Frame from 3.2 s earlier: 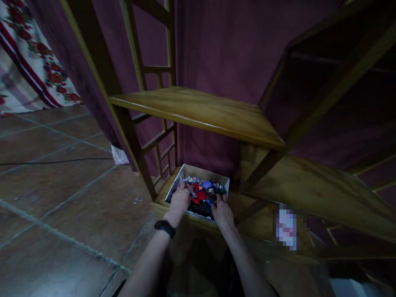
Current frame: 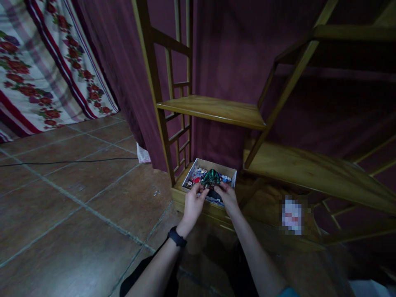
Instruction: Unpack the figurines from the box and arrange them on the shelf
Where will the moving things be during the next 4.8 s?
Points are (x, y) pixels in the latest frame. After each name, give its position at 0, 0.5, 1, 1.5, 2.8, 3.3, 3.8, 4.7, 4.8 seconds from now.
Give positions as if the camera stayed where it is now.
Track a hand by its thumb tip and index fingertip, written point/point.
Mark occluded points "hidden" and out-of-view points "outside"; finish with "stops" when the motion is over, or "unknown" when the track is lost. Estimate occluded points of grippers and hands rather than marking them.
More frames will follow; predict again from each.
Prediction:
green figurine: (211, 179) (216, 202) (227, 238) (225, 232) (220, 227) (222, 229) (224, 235) (225, 239) (224, 242)
left hand: (208, 190)/(206, 189) (214, 222)/(210, 213) (227, 268)/(218, 259) (223, 263)/(216, 246) (214, 254)/(211, 241) (216, 260)/(211, 245) (224, 272)/(216, 251) (224, 273)/(220, 245) (226, 278)/(223, 249)
right hand: (215, 187)/(215, 181) (224, 220)/(225, 207) (231, 256)/(229, 245) (232, 252)/(232, 238) (236, 260)/(235, 238) (235, 258)/(234, 237) (230, 256)/(231, 235) (231, 271)/(228, 250) (231, 273)/(228, 251)

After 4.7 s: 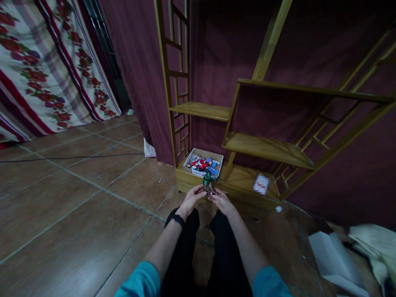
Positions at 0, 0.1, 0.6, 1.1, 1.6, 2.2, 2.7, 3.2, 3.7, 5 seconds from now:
green figurine: (208, 182) (208, 183) (209, 184) (207, 184) (207, 183) (210, 180) (209, 183) (210, 182) (216, 185) (218, 186)
left hand: (206, 194)/(205, 185) (207, 195)/(207, 186) (205, 194)/(205, 188) (207, 195)/(205, 190) (207, 194)/(207, 188) (204, 191)/(205, 185) (209, 195)/(207, 187) (207, 193)/(208, 190) (209, 194)/(210, 192) (211, 198)/(214, 189)
right hand: (211, 196)/(210, 189) (211, 197)/(210, 190) (210, 197)/(211, 191) (210, 195)/(210, 190) (212, 194)/(212, 188) (216, 191)/(217, 186) (215, 192)/(217, 186) (214, 193)/(215, 186) (214, 190)/(216, 185) (217, 191)/(218, 186)

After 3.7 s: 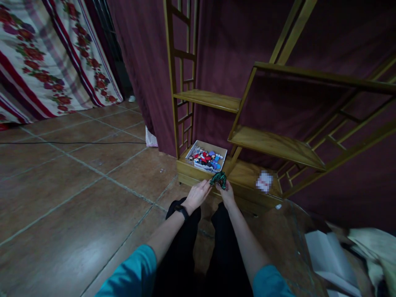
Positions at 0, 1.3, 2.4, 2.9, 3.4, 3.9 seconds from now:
green figurine: (219, 180) (222, 181) (246, 193) (265, 190) (262, 167) (278, 145)
left hand: (212, 189)/(213, 186) (214, 193)/(218, 184) (236, 209)/(244, 203) (246, 202)/(254, 198) (255, 177)/(251, 170) (272, 157)/(265, 149)
right hand: (217, 185)/(219, 180) (220, 186)/(221, 181) (242, 196)/(239, 191) (257, 194)/(257, 187) (268, 184)/(269, 175) (286, 166)/(288, 154)

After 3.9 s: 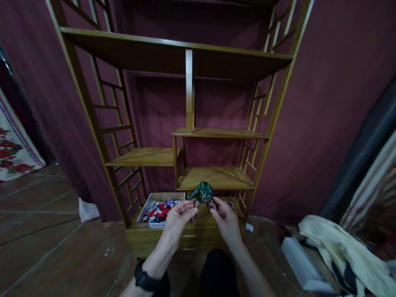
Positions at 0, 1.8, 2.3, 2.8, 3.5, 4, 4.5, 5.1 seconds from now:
green figurine: (203, 195) (222, 193) (207, 207) (203, 209) (183, 208) (180, 212) (182, 214) (193, 213)
left hand: (198, 209)/(195, 201) (210, 210)/(217, 201) (200, 223)/(206, 212) (192, 226)/(197, 212) (179, 220)/(177, 215) (176, 224)/(177, 224) (178, 225)/(178, 225) (187, 227)/(184, 222)
right hand: (213, 211)/(213, 199) (217, 202)/(218, 197) unknown

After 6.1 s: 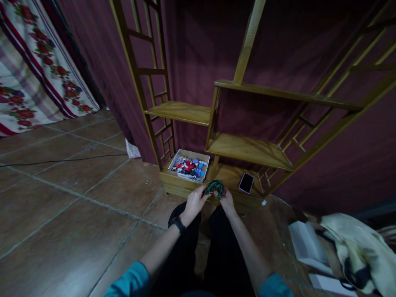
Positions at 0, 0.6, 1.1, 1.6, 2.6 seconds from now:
green figurine: (215, 189) (212, 186) (219, 191) (223, 195) (238, 164)
left hand: (210, 195)/(210, 188) (209, 194)/(208, 193) (214, 202)/(216, 196) (212, 206)/(219, 197) (232, 175)/(231, 173)

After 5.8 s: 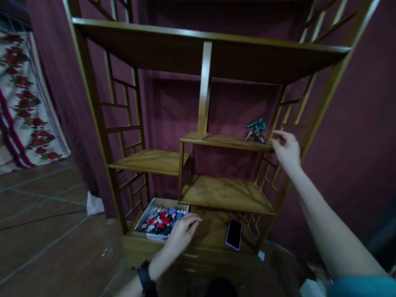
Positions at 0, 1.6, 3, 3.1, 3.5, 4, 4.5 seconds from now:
silver-white figurine: hidden (153, 214) (145, 266) (149, 262) (162, 262) (170, 251) (169, 252)

